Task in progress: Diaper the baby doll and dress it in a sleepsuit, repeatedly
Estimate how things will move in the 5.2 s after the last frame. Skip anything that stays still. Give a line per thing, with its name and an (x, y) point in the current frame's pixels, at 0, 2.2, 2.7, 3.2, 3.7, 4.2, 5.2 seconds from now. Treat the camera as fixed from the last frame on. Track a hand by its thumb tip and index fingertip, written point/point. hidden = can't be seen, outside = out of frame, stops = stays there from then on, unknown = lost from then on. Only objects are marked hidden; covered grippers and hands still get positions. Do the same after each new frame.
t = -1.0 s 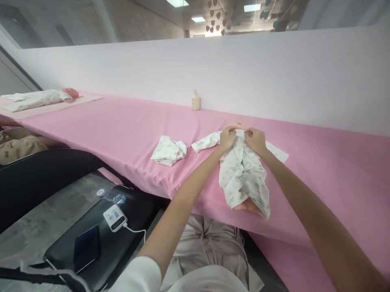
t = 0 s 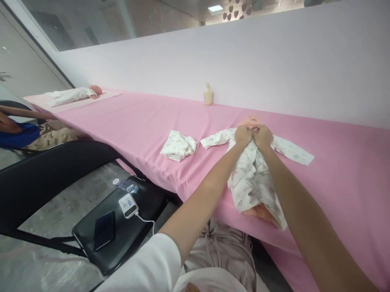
right hand: (253, 130)/(252, 129) (259, 134)/(254, 131) (257, 137)/(256, 137) (259, 138)/(258, 139) (258, 140)/(257, 140) (258, 140)/(258, 138) (258, 151)/(258, 151)

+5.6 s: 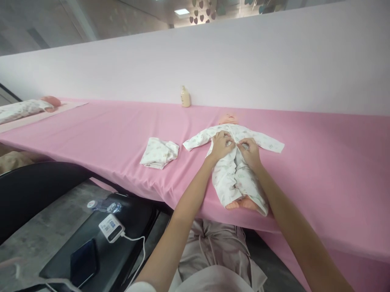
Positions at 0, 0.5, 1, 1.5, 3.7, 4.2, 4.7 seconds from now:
patterned long-sleeved baby top: (235, 139) (234, 138) (255, 142) stops
patterned baby pants: (236, 180) (236, 180) (236, 180) (236, 179) outside outside (243, 287)
left hand: (235, 143)/(234, 144) (236, 142)/(238, 142) (189, 131)/(187, 127) (234, 155)/(227, 143) outside/(214, 235) (164, 232)/(163, 232) (211, 213)/(201, 214)
right hand: (238, 144)/(240, 145) (236, 146)/(238, 145) (287, 138)/(293, 135) (238, 146)/(246, 138) unknown

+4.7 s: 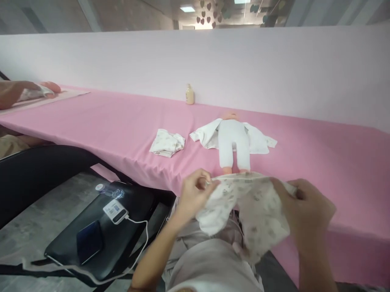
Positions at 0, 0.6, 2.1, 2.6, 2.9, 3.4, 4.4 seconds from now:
patterned baby pants: (247, 207) (248, 208) (284, 198) (222, 210) (204, 207) (205, 199) (179, 128)
left hand: (219, 182)/(211, 184) (234, 209)/(236, 196) (250, 265)/(263, 244) (217, 208)/(231, 213) (202, 206)/(211, 200) (200, 219)/(205, 202) (201, 199)/(214, 197)

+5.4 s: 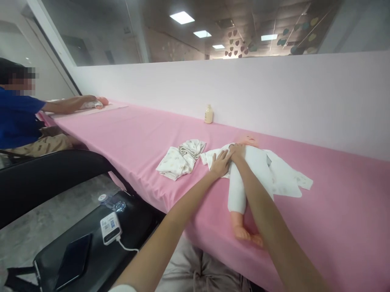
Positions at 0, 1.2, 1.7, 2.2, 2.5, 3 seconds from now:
baby doll with white body: (251, 170) (255, 173) (253, 171) (257, 169) (256, 168) (244, 161)
patterned long-sleeved baby top: (224, 162) (232, 166) (279, 178) (287, 179) (287, 178) (281, 181)
left hand: (228, 162)/(233, 150) (229, 166)/(227, 161) (240, 164)/(242, 164) (251, 161)/(244, 160) (252, 161)/(245, 157) (241, 155)/(237, 150)
right hand: (232, 149)/(231, 149) (241, 149)/(241, 142) (261, 153)/(259, 150) (270, 166)/(269, 158) (273, 166)/(272, 158) (282, 172)/(283, 166)

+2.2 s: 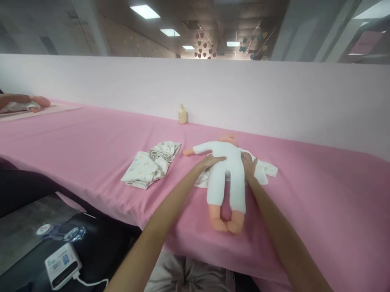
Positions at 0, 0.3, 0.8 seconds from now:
baby doll with white body: (228, 165) (226, 164) (211, 159)
left hand: (223, 157)/(218, 157) (224, 158)/(219, 155) (213, 153)/(210, 148)
right hand: (241, 160)/(240, 153) (243, 160)/(242, 153) (251, 164)/(251, 159)

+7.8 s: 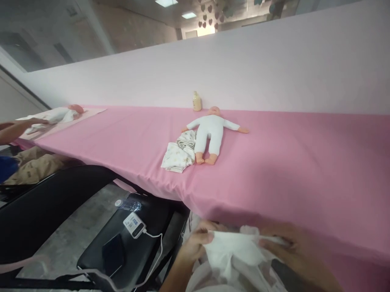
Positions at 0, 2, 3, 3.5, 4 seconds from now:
patterned long-sleeved baby top: (239, 258) outside (239, 260) outside (270, 289)
left hand: (209, 236)/(208, 244) outside (243, 230)/(240, 207) unknown
right hand: (260, 237)/(261, 242) outside (250, 238)/(252, 232) (289, 280)/(295, 275) unknown

